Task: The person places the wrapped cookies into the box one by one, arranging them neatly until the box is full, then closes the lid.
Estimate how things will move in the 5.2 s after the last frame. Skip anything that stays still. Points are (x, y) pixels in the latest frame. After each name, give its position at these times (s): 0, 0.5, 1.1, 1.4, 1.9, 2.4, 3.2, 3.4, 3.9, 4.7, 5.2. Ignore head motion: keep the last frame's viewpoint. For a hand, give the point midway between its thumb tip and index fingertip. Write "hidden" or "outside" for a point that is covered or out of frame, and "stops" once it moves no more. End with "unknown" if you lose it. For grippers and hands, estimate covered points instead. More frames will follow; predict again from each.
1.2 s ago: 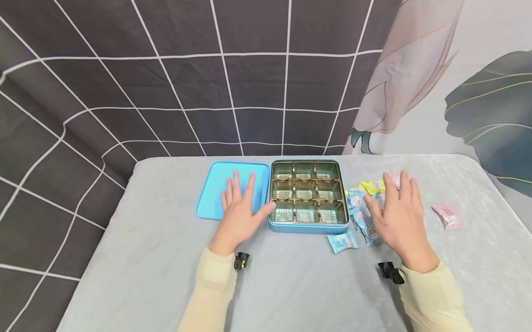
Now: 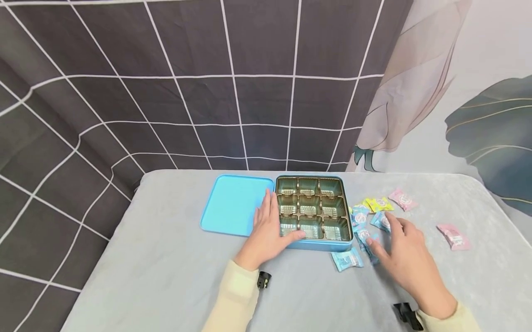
light blue wrapped cookie: (372, 254) (372, 254) (372, 254) (374, 248) (376, 246) (381, 237) (378, 222) (375, 217) (370, 204) (352, 184) (340, 180)
right hand: (384, 228) (385, 244) (382, 251) (378, 246) (381, 249) (386, 240) (385, 225) (382, 220) (376, 207) (357, 185) (346, 181)

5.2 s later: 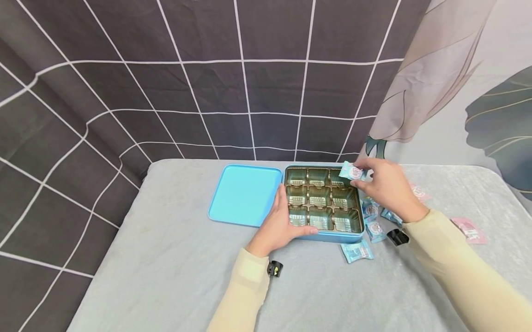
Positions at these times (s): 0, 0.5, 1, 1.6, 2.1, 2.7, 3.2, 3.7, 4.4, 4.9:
light blue wrapped cookie: (353, 172) (344, 169) (342, 171) (338, 176) (338, 177) (338, 177) (337, 179) stops
right hand: (358, 174) (350, 169) (346, 172) (344, 176) (346, 178) (350, 179) (345, 180) stops

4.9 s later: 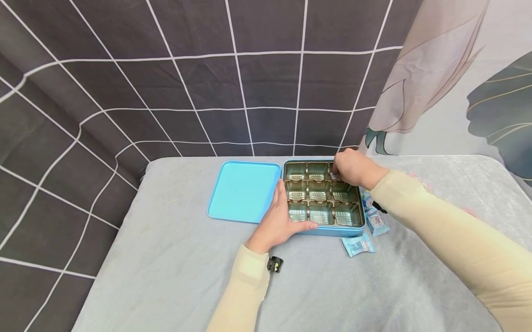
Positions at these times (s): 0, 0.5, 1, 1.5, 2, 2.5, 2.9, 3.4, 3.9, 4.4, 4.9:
right hand: (342, 176) (342, 177) (339, 174) (343, 164) (351, 168) (363, 171) (372, 176) (377, 183) (378, 192) (380, 204) (379, 213)

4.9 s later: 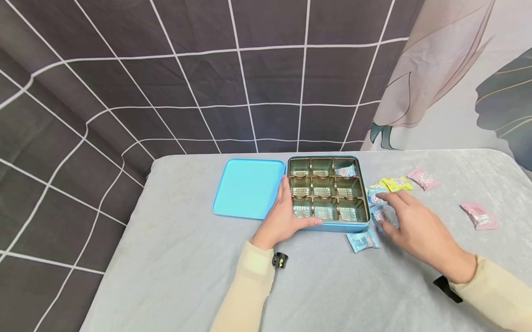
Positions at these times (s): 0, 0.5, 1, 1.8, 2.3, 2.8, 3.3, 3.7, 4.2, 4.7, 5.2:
light blue wrapped cookie: (380, 218) (380, 218) (380, 218) (379, 216) (379, 216) (379, 215) (381, 214) (385, 207) (387, 201) (390, 194) (391, 188)
right hand: (385, 209) (385, 214) (386, 217) (383, 218) (386, 218) (388, 218) (390, 215) (392, 210) (396, 205) (400, 197) (401, 188)

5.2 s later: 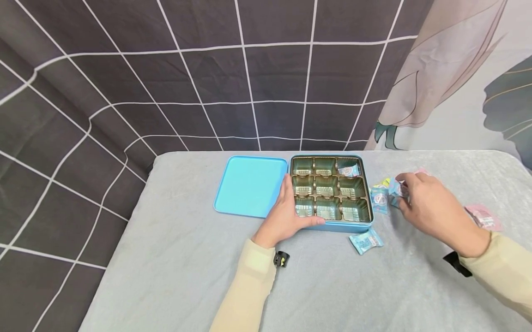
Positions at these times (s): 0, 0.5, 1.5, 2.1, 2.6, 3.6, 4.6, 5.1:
light blue wrapped cookie: (396, 189) (393, 181) (380, 171) (370, 167) (360, 163) (340, 160) (325, 163) (322, 166)
right hand: (406, 189) (403, 182) (388, 172) (379, 168) (370, 163) (348, 159) (335, 162) (331, 165)

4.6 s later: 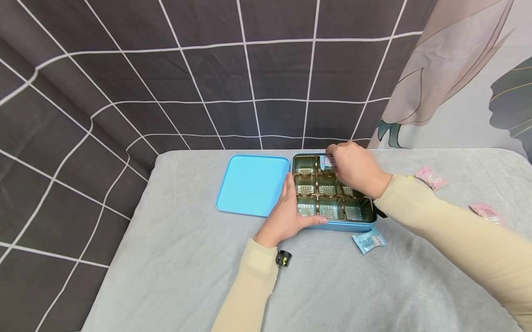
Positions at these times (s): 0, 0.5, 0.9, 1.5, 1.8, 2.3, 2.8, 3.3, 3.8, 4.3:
right hand: (337, 161) (333, 164) (333, 165) (333, 170) (334, 169) (329, 166) (330, 164) (334, 159) (343, 157) (355, 158)

